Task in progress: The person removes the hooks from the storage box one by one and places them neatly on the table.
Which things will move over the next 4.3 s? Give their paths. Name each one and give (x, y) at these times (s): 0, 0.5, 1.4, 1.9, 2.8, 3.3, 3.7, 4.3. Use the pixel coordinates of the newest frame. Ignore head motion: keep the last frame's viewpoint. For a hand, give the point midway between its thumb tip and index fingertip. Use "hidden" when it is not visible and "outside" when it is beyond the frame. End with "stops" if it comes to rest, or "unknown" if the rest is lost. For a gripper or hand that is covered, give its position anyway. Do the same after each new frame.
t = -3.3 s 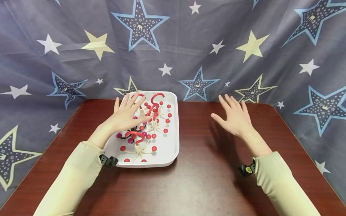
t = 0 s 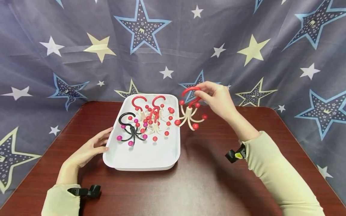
cream multi-prong hanger with red hook: (189, 112) (204, 111) (207, 113) stops
right hand: (192, 91) (205, 93) (209, 99) (202, 92) (155, 106) (151, 111) (150, 112) (157, 104)

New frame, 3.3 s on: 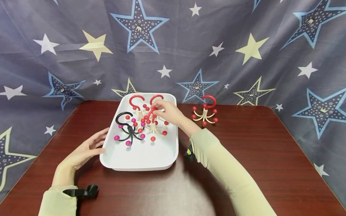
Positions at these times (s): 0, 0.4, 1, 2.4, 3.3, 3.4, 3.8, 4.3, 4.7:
cream multi-prong hanger with red hook: (153, 125) (152, 126) (157, 120) (206, 118) (234, 114) (234, 113) (231, 111) (229, 111) (228, 112)
right hand: (149, 111) (148, 111) (154, 103) (210, 101) (238, 99) (238, 99) (236, 97) (233, 98) (227, 91)

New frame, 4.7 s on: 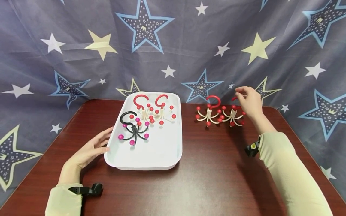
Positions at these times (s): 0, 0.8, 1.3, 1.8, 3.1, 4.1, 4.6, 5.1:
black multi-prong hanger with magenta tips: (134, 128) (134, 128) (134, 128) (134, 128) (135, 129) (167, 117) (190, 119) (208, 124)
right hand: (232, 92) (186, 94) (159, 100) (136, 112) (127, 113) (164, 99) (189, 99) (209, 105)

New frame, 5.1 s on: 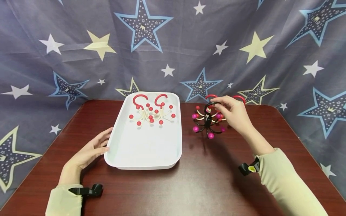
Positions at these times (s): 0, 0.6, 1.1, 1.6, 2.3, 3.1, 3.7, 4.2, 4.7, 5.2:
black multi-prong hanger with magenta tips: (208, 121) (213, 124) (212, 128) stops
cream multi-prong hanger with red hook: (161, 110) (161, 110) (161, 110) (161, 110) (161, 110) (160, 111) (161, 112) (161, 110) (171, 108) (184, 105)
right hand: (209, 103) (215, 108) (214, 112) (211, 110) (180, 100) (158, 97) (157, 97) (159, 93) (170, 88) (186, 83)

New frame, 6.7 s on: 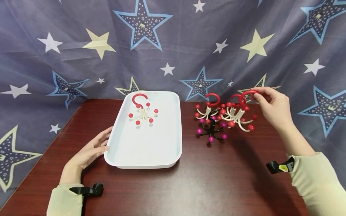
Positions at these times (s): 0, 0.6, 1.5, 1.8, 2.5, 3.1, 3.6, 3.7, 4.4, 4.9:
cream multi-prong hanger with red hook: (240, 112) (242, 123) (237, 127) stops
cream multi-prong hanger with red hook: (143, 110) (143, 110) (143, 110) (143, 110) (143, 110) (143, 110) (142, 111) (143, 111) (145, 111) (154, 111)
right hand: (248, 92) (247, 107) (240, 107) (218, 97) (173, 97) (149, 96) (139, 96) (139, 97) (142, 96) (154, 95)

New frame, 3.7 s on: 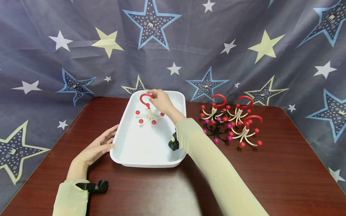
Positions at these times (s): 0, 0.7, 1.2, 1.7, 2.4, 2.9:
cream multi-prong hanger with red hook: (149, 110) (151, 110) (161, 110) (179, 116) (207, 135) (220, 142)
right hand: (146, 96) (149, 95) (161, 95) (183, 101) (212, 119) (227, 129)

